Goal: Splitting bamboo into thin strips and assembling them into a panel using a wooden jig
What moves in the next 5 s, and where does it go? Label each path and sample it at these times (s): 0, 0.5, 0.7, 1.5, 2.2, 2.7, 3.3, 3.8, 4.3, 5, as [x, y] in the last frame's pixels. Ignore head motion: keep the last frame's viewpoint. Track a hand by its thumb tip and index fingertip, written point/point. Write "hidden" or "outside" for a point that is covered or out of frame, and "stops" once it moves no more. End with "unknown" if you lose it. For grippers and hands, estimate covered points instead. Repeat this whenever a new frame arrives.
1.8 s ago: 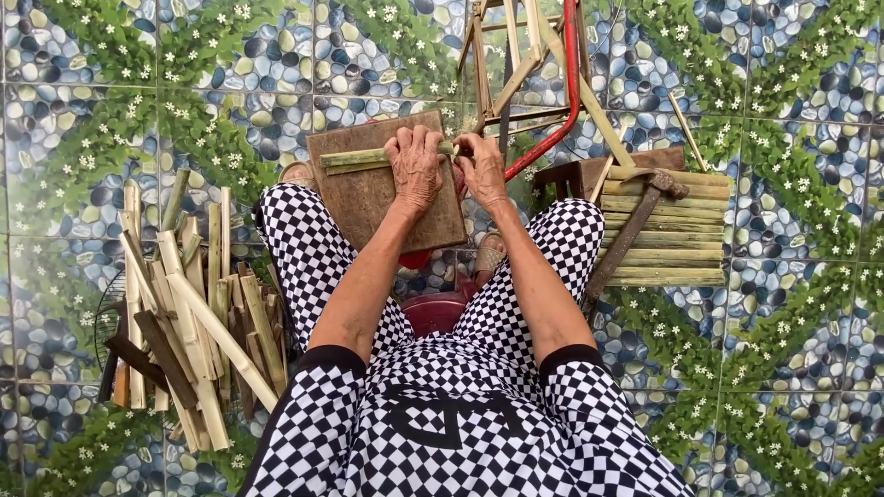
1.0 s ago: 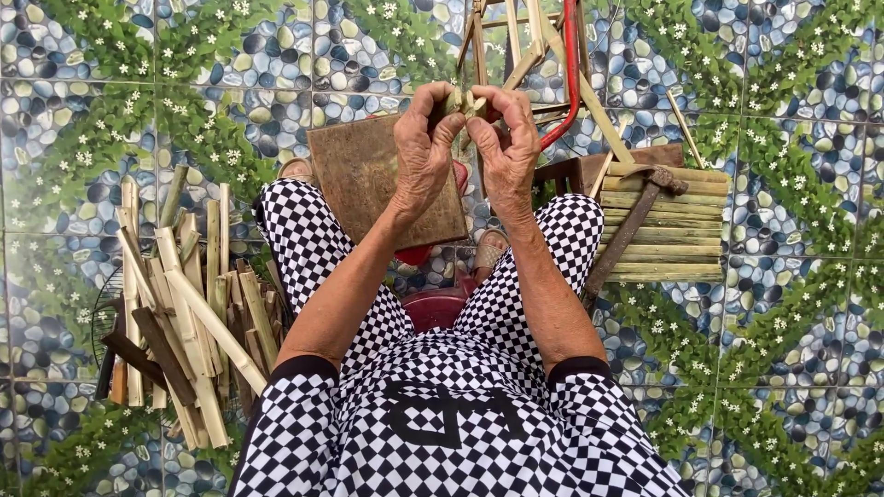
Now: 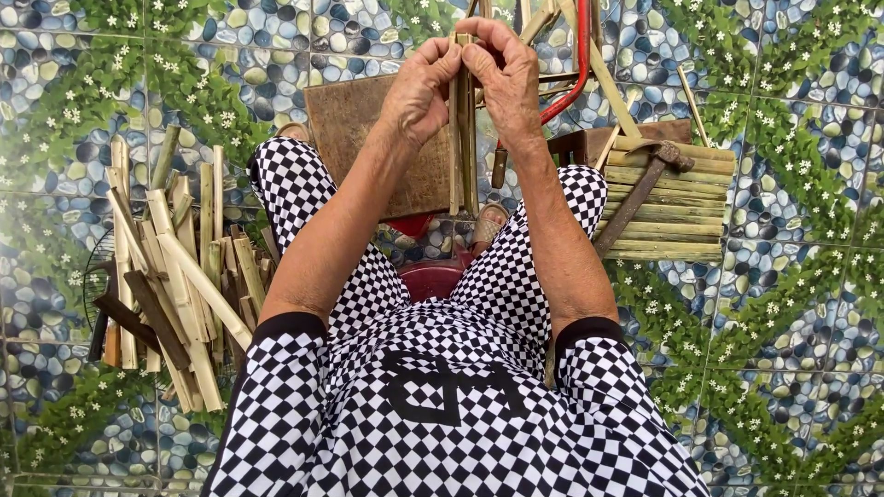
green bamboo strip: [454, 124] [461, 127] [465, 133] [381, 100] [386, 161] stops
green bamboo strip: [466, 127] [474, 120] [474, 125] [483, 154] [457, 177] [462, 170] [458, 196] [454, 210] [431, 215] [445, 238]
green bamboo strip: [472, 130] [476, 141] [477, 145] [484, 166] [469, 188] [478, 198] [484, 203] [487, 217] [528, 223] [500, 184]
left hand: [458, 47]/[462, 50] [457, 51]/[464, 48] [461, 63]/[467, 55] [389, 96]/[378, 95] [471, 160]/[473, 149] [474, 170]/[471, 162] [476, 178]/[475, 170] [463, 174]/[472, 180] [430, 177]/[439, 184] [456, 191]/[464, 200]
right hand: [465, 47]/[458, 27] [483, 59]/[481, 40] [481, 77]/[487, 45] [500, 118]/[505, 95] [474, 134]/[487, 106] [473, 150]/[491, 135] [471, 150]/[479, 141] [488, 167]/[481, 138] [589, 130]/[567, 110] [472, 162]/[480, 167]

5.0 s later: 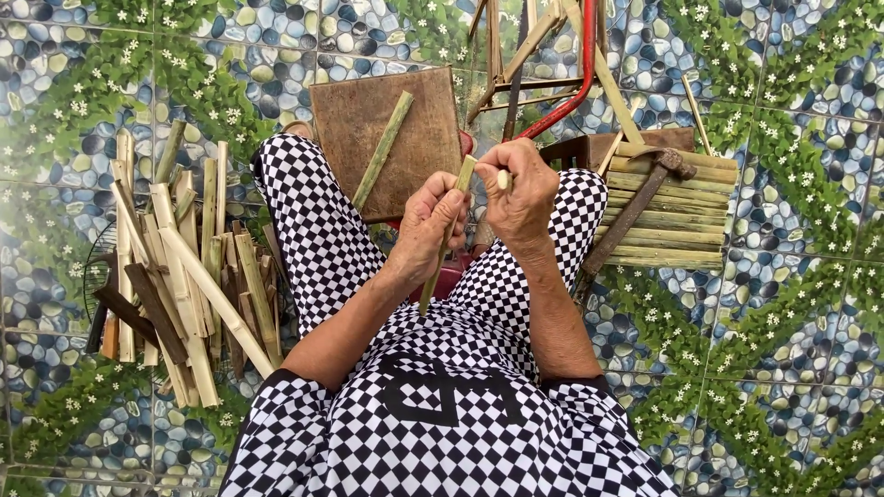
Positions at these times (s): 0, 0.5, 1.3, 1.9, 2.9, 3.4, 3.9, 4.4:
green bamboo strip: [446, 235] [413, 176] [449, 182] [453, 176] [458, 189] [398, 111] [392, 101] [410, 121]
green bamboo strip: [503, 182] [560, 170] [463, 183] [465, 176] [464, 192] [406, 109] [397, 100] [414, 119]
left hand: [458, 188]/[466, 198] [402, 133]/[409, 136] [461, 145]/[461, 136] [462, 145]/[469, 140] [471, 141]/[487, 163] [352, 48]/[381, 51] [350, 63]/[373, 55] [390, 85]/[408, 84]
right hand: [476, 160]/[483, 165] [519, 162]/[550, 139] [475, 130]/[463, 108] [469, 133]/[468, 112] [468, 136]/[474, 109] [481, 148]/[456, 141] [449, 170]/[446, 148] [442, 186]/[439, 165]

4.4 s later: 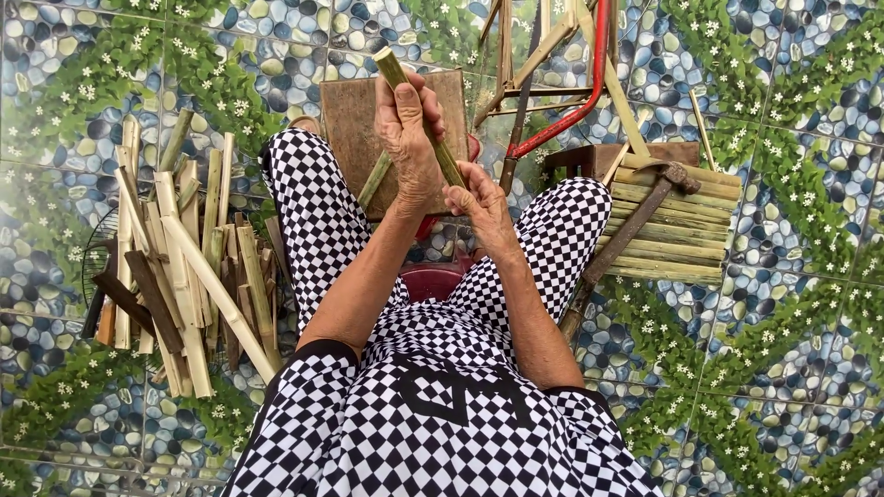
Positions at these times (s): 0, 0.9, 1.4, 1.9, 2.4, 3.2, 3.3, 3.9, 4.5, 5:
green bamboo strip: [380, 170] [414, 169] [616, 67] [589, 120] [564, 97] [566, 90] stops
green bamboo strip: [421, 121] [330, 148] [341, 143] [368, 178] [357, 189] [364, 188] [363, 187] [370, 188] [369, 187] [354, 194]
green bamboo strip: [425, 120] [335, 146] [345, 141] [373, 176] [361, 186] [367, 186] [367, 185] [373, 186] [372, 185] [357, 192]
claw hammer: [635, 218] [635, 218] [635, 218] [635, 218] [635, 218] [635, 218] [635, 218] [655, 212] [661, 77] [582, 69]
left hand: [405, 85]/[422, 85] [291, 101]/[312, 106] [299, 93]/[320, 99] [335, 129]/[350, 136] [321, 140]/[336, 146] [334, 145]/[350, 149] [329, 140]/[345, 145] [336, 140]/[352, 145] [336, 140]/[352, 146] [317, 145]/[333, 151]
right hand: [449, 188]/[447, 166] [398, 171]/[401, 173] [596, 101]/[599, 87] [578, 116]/[587, 117] [564, 99]/[565, 102] [672, 138]/[676, 130] [680, 192]/[693, 187] [621, 236]/[638, 246] [621, 125]/[636, 124] [539, 102]/[561, 108]

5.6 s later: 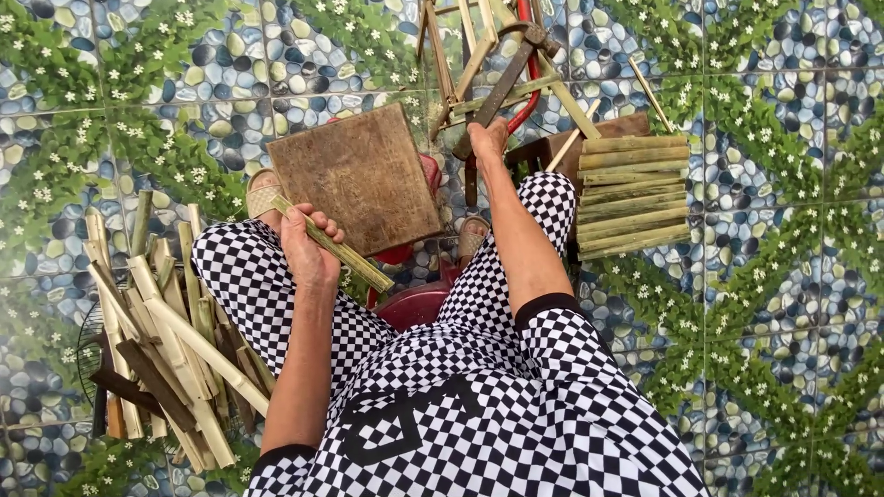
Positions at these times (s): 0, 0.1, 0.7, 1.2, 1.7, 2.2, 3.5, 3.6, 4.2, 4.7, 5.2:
green bamboo strip: [331, 244] [336, 242] [354, 233] [346, 237] [347, 235] [349, 237] [313, 255] [307, 257] [319, 257] [269, 248] [284, 259]
green bamboo strip: [334, 242] [339, 239] [357, 231] [349, 235] [350, 233] [352, 234] [316, 252] [309, 253] [321, 253] [273, 245] hidden
bamboo slat panel: [634, 196] [634, 196] [631, 196] [631, 199] [634, 197] [642, 197] [459, 126] [431, 135] [375, 129] [339, 169] [352, 177]
left hand: [288, 207]/[305, 209] [293, 205]/[311, 207] [314, 195]/[332, 196] [303, 199]/[322, 200] [303, 199]/[322, 200] [308, 199]/[325, 200] [278, 217]/[288, 221] [291, 214]/[284, 217] [307, 214]/[305, 219] [213, 206]/[255, 196] [288, 215]/[280, 215]
right hand: [471, 129]/[495, 121] [476, 127]/[492, 117] [658, 232]/[667, 242] [650, 231]/[642, 240] [651, 226]/[650, 232] [655, 219]/[663, 222] [502, 113]/[499, 73] [481, 113]/[477, 74] [398, 121]/[393, 88] [328, 191]/[322, 202] [355, 233]/[346, 225]

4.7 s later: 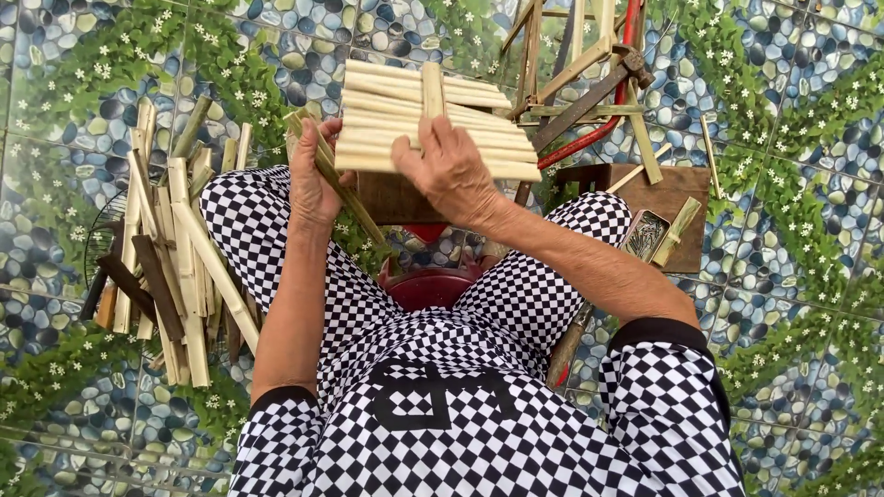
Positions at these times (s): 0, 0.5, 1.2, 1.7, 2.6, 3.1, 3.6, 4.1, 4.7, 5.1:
green bamboo strip: [336, 179] [334, 198] [336, 182] [337, 148] [338, 147] [337, 146] [336, 146] [333, 148] [340, 154] [338, 154]
bamboo slat panel: [434, 121] [423, 140] stops
left hand: [300, 119]/[338, 124] [353, 156]/[344, 154] [357, 152]/[344, 151] [358, 138]/[349, 140] [354, 139]/[350, 138] [358, 137]/[349, 135] [357, 137]/[350, 135] [356, 139]/[350, 138] [349, 140]/[346, 140] [348, 139]/[345, 139]
right hand: [418, 139]/[410, 148] [411, 194]/[406, 183] [416, 217]/[413, 196] [420, 158]/[431, 120] [449, 130]/[461, 87] [520, 121]/[520, 109] [492, 127]/[496, 119] [494, 127]/[496, 129] [494, 127]/[496, 123] [504, 111]/[510, 110]

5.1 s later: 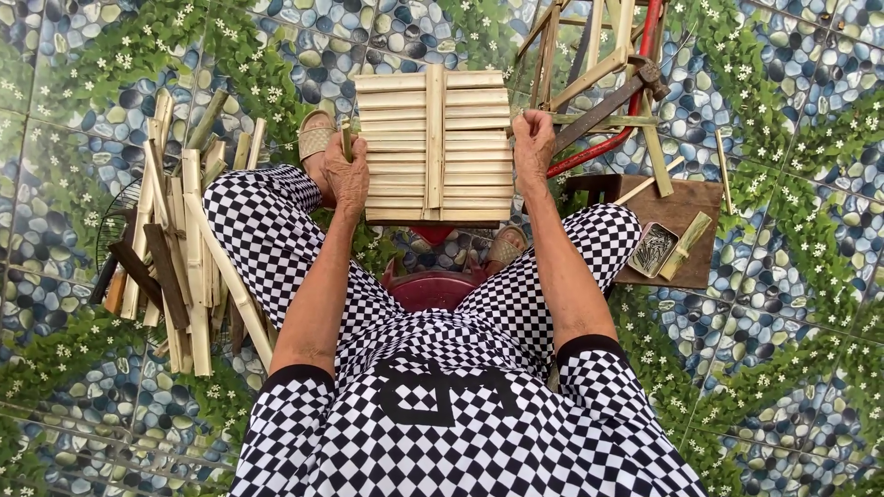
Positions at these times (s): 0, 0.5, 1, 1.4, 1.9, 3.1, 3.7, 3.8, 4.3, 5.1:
green bamboo strip: [348, 152] [398, 202] [403, 204] [402, 203] [402, 201] [402, 204] [397, 206] stops
left hand: [359, 138]/[356, 138] [430, 186]/[435, 149] [432, 188]/[437, 145] [450, 185]/[437, 144] [447, 191]/[438, 144] [446, 192]/[438, 146] [439, 187]/[436, 148] [437, 185]/[437, 149] [435, 186]/[437, 151] [439, 194]/[438, 153]
right hand: [516, 117]/[523, 115] [489, 85]/[492, 49] [501, 97]/[492, 78] [509, 148]/[513, 158] [498, 146]/[500, 151] [501, 138]/[504, 152] [496, 108]/[493, 83] [499, 110]/[495, 85] [499, 117]/[497, 94] [424, 116]/[428, 81]

